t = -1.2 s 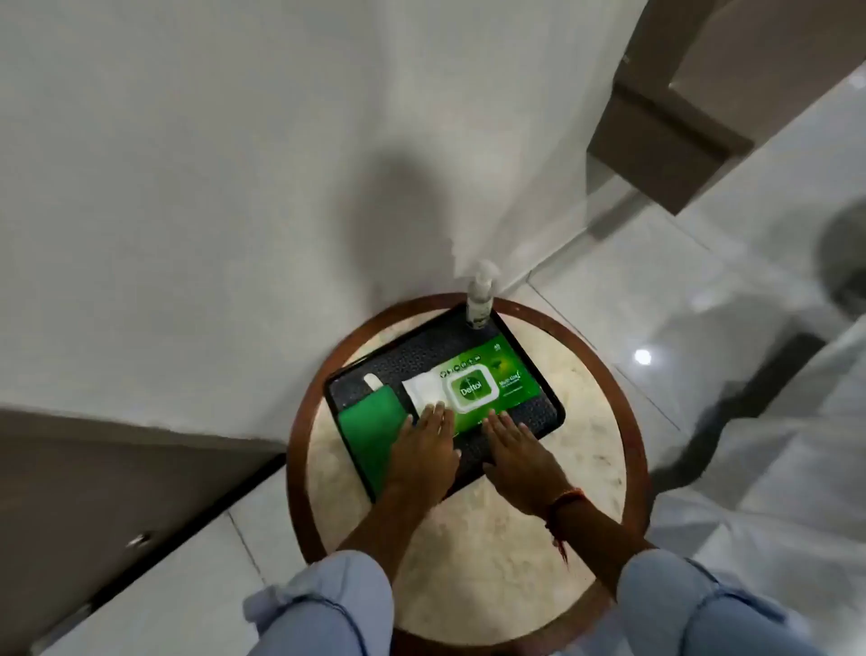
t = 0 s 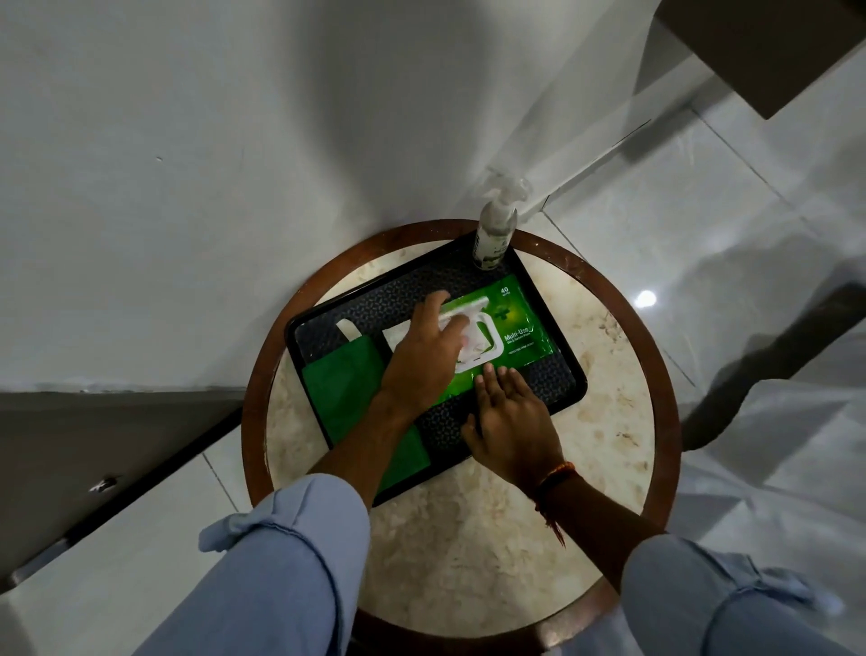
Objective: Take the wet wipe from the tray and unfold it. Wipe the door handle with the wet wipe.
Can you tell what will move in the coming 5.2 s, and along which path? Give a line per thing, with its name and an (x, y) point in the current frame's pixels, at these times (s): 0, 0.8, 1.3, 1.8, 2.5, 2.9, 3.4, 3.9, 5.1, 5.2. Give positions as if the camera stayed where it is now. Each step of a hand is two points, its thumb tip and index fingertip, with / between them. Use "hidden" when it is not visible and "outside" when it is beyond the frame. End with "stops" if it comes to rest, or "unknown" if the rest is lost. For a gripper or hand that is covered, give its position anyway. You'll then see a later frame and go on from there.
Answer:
white wet wipe: (470, 338) (243, 425) outside outside outside outside outside outside hidden hidden
green wet wipe pack with flip lid: (471, 339) (454, 341) (454, 341) (454, 341) (454, 341) (454, 341) (454, 341) (454, 341) hidden hidden
left hand: (459, 339)/(457, 325) (240, 440)/(242, 436) outside outside outside outside outside outside unknown
right hand: (473, 414)/(494, 386) (305, 414)/(317, 450) outside outside outside outside outside outside unknown

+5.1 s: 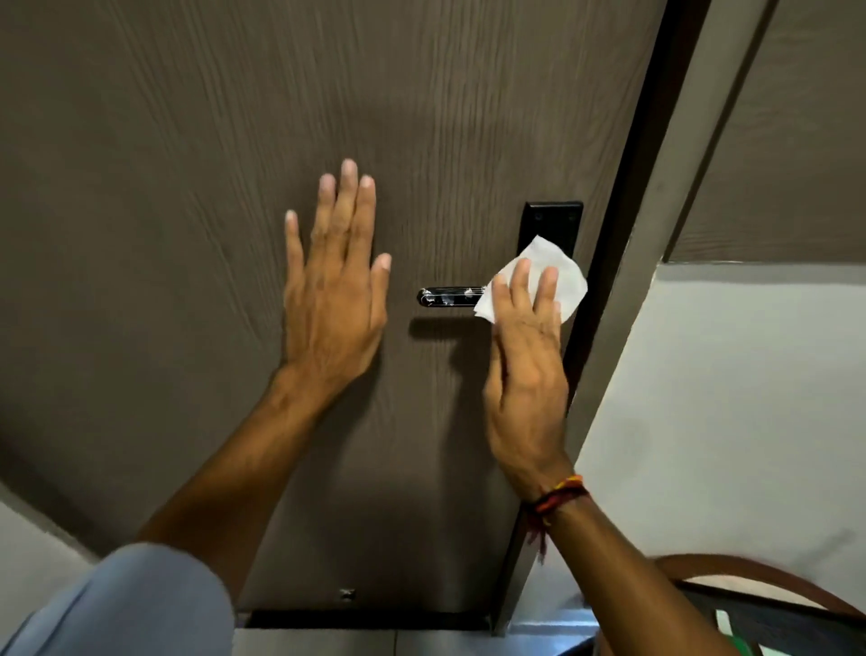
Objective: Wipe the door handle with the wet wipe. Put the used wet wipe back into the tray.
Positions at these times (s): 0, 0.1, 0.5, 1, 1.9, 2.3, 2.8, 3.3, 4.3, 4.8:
white wet wipe: (533, 280) (530, 283) (472, 293) (522, 286) (443, 300) (524, 297) (472, 290) (543, 294) (590, 511) outside
left hand: (378, 253)/(352, 179) (386, 232)/(356, 157) (388, 229)/(358, 162) (384, 228)/(355, 166) (386, 226)/(355, 163) (384, 227)/(352, 165) (384, 229)/(352, 165) (385, 227)/(354, 164) (530, 451)/(550, 464) outside
right hand: (500, 334)/(514, 277) (494, 329)/(519, 274) (426, 354)/(448, 285) (468, 351)/(494, 277) (420, 353)/(417, 267) (499, 357)/(507, 297) (447, 362)/(441, 287) (511, 356)/(527, 288) (614, 498)/(587, 476) outside

